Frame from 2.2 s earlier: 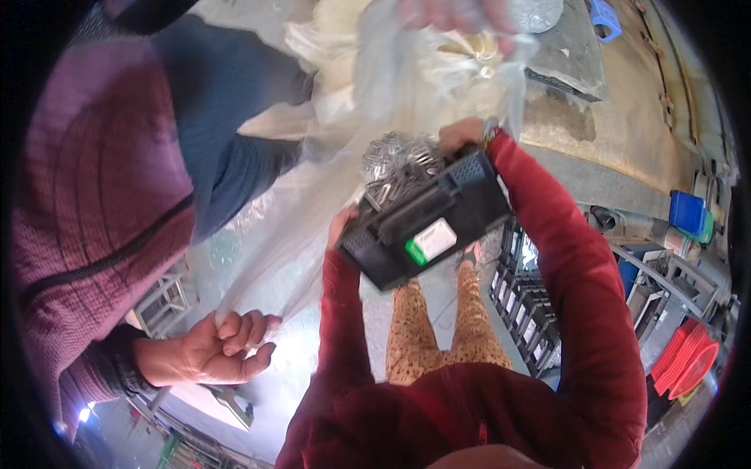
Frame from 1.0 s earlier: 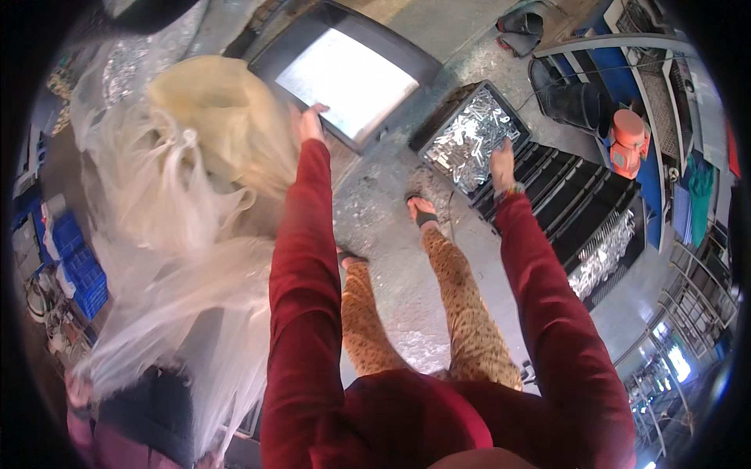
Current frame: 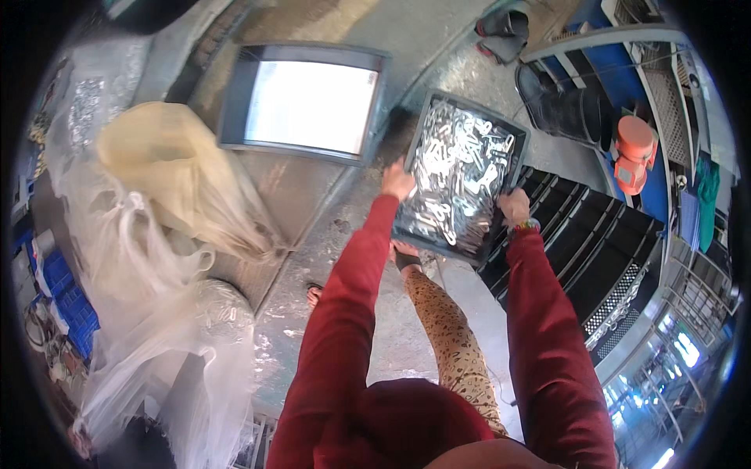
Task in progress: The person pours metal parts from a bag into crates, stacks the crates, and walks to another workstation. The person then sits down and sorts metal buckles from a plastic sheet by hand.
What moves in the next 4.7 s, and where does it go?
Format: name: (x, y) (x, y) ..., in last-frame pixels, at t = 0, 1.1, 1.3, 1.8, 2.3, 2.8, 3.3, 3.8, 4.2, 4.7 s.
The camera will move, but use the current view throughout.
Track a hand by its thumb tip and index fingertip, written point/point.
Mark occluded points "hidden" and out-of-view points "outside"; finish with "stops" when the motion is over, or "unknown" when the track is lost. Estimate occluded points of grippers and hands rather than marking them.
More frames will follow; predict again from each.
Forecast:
black plastic crate: (460, 176) outside outside outside outside (220, 456) outside (217, 464) (214, 467) outside
left hand: (408, 175)/(400, 155) (273, 441)/(262, 430) (268, 412)/(264, 401) (262, 399)/(269, 394) (271, 393)/(277, 388) (279, 397)/(285, 394) (259, 404)/(260, 391) (260, 406)/(259, 398) (282, 416)/(281, 405) outside
right hand: (500, 195)/(505, 197) (201, 403)/(173, 392) (194, 363)/(179, 347) (193, 340)/(194, 325) (192, 325)/(194, 311) (203, 326)/(201, 314) (198, 343)/(196, 333) (201, 351)/(199, 339) (227, 379)/(209, 365) outside/(249, 465)

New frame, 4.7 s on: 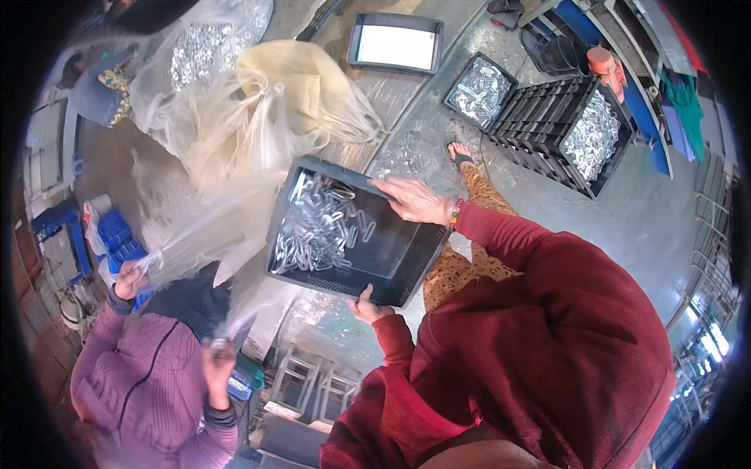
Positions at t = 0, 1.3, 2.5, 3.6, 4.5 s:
black plastic crate: (356, 232) (468, 107) (471, 113) (387, 177) (418, 191)
left hand: (370, 282)/(355, 278) (448, 162)/(417, 147) (470, 195)/(438, 166) (425, 245)/(401, 235) (458, 262)/(413, 265)
right hand: (394, 198)/(372, 178) (543, 93)/(528, 75) (535, 84)/(508, 64) (390, 151)/(359, 146) (427, 151)/(363, 146)

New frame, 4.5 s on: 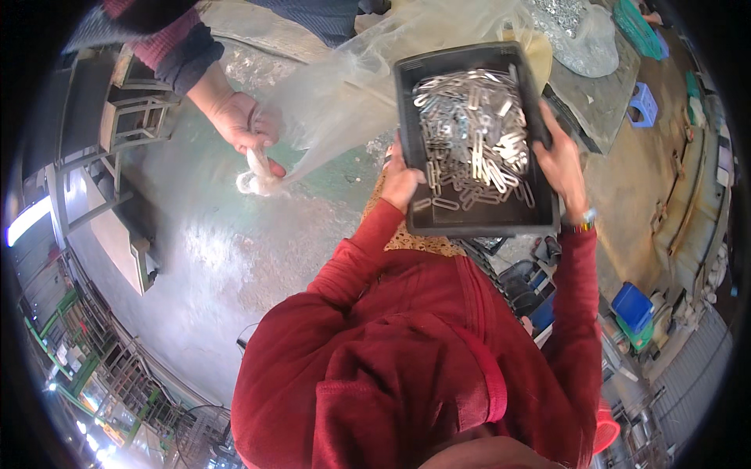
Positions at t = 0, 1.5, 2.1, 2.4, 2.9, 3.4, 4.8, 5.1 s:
black plastic crate: (472, 141) (491, 141) (555, 163) (544, 173) stops
black plastic crate: (485, 225) (485, 225) (485, 225) (485, 225) (479, 229) (470, 203) (455, 88) (449, 95)
left hand: (422, 174)/(406, 134) (435, 153)/(436, 144) (535, 172)/(533, 157) (495, 201)/(495, 196) (478, 207)/(482, 205) (466, 187)/(474, 180) (415, 117)/(416, 118) (406, 114)/(409, 117)
right hand: (545, 146)/(547, 107) (535, 131)/(536, 111) (485, 229)/(486, 234) (458, 239)/(460, 241) (442, 229)/(442, 230) (451, 229)/(452, 228) (499, 75)/(494, 50) (471, 61)/(460, 51)

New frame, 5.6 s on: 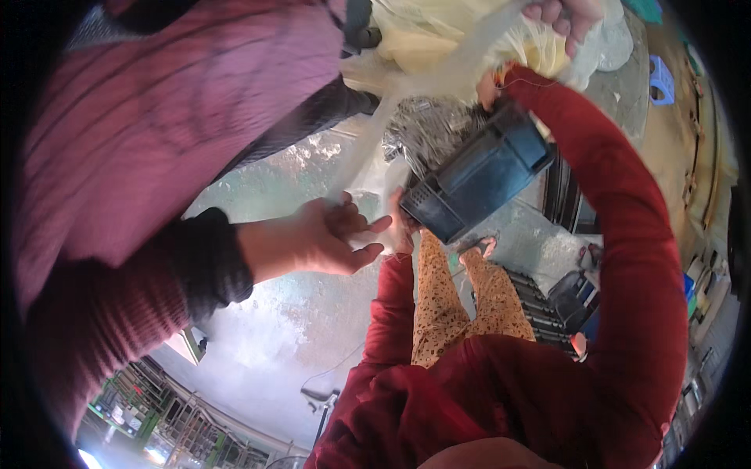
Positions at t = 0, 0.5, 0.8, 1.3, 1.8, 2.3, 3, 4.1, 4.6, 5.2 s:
black plastic crate: (472, 168) (465, 160) (467, 197) (536, 199) (585, 138) (580, 311) stops
black plastic crate: (543, 364) (543, 364) (543, 364) (543, 364) (543, 364) (545, 358) (600, 366) (580, 365) (573, 361) (572, 357)
left hand: (398, 193)/(416, 191) (396, 189)/(418, 187) (426, 224)/(438, 225) (528, 249)/(525, 240) (591, 178)/(581, 173) (539, 332)/(554, 325) (591, 329)/(590, 313) (556, 354)/(566, 324) (550, 348)/(564, 320) (548, 355)/(561, 324)
right hand: (494, 107)/(493, 99) (487, 102)/(488, 98) (497, 132)/(494, 125) (617, 310)/(632, 308) (500, 400)/(493, 401) (513, 380)/(511, 380) (581, 392)/(581, 388) (580, 380)/(581, 382) (571, 380)/(571, 379) (569, 372)/(573, 372)

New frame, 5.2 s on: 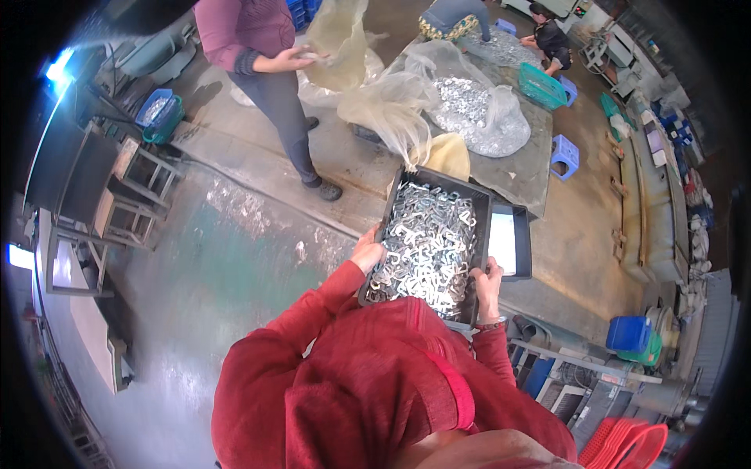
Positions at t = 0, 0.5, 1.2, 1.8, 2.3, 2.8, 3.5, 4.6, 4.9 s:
black plastic crate: (428, 244) (413, 216) (407, 165) (431, 241) (433, 284) (437, 291) (420, 260) stops
left hand: (381, 255)/(381, 225) (369, 238)/(369, 212) (378, 194)/(367, 164) (366, 187)/(361, 178) (370, 178)/(374, 173) (370, 191)/(370, 192) (356, 133)/(357, 126) (330, 214)/(331, 214) (366, 267)/(361, 260)
right hand: (475, 271)/(482, 269) (471, 232)/(477, 228) (471, 188)/(478, 183) (475, 285)/(477, 281) (462, 332)/(463, 323) (459, 338)/(458, 330) (463, 296)/(461, 288) (464, 291)/(464, 278) (470, 284)/(470, 272)

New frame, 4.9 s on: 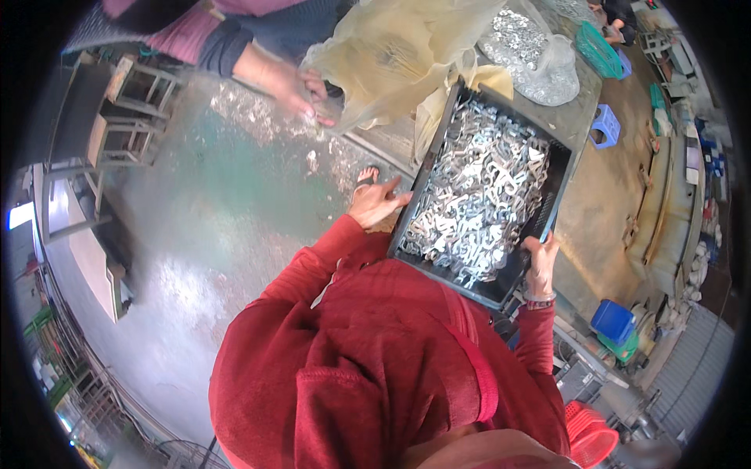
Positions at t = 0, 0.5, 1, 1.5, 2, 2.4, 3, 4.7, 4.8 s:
black plastic crate: (479, 193) (460, 127) (444, 119) (415, 119) (382, 131) (538, 163) (562, 403) stops
black plastic crate: (474, 316) (474, 316) (474, 316) (474, 316) (474, 316) (474, 316) (474, 316) (488, 327) (485, 330)
left hand: (403, 192)/(393, 181) (395, 151)/(395, 151) (353, 124)/(364, 127) (361, 126)/(368, 129) (351, 139)/(353, 139) (488, 163)/(481, 162) (485, 221)/(484, 213) (421, 329)/(430, 329) (417, 332)/(430, 332)
right hand: (528, 242)/(530, 227) (534, 131)/(524, 91) (484, 89)/(477, 85) (449, 84)/(450, 84) (436, 95)/(434, 75) (562, 250)/(587, 259) (404, 351)/(401, 354) (539, 350)/(560, 330) (540, 349)/(560, 327)

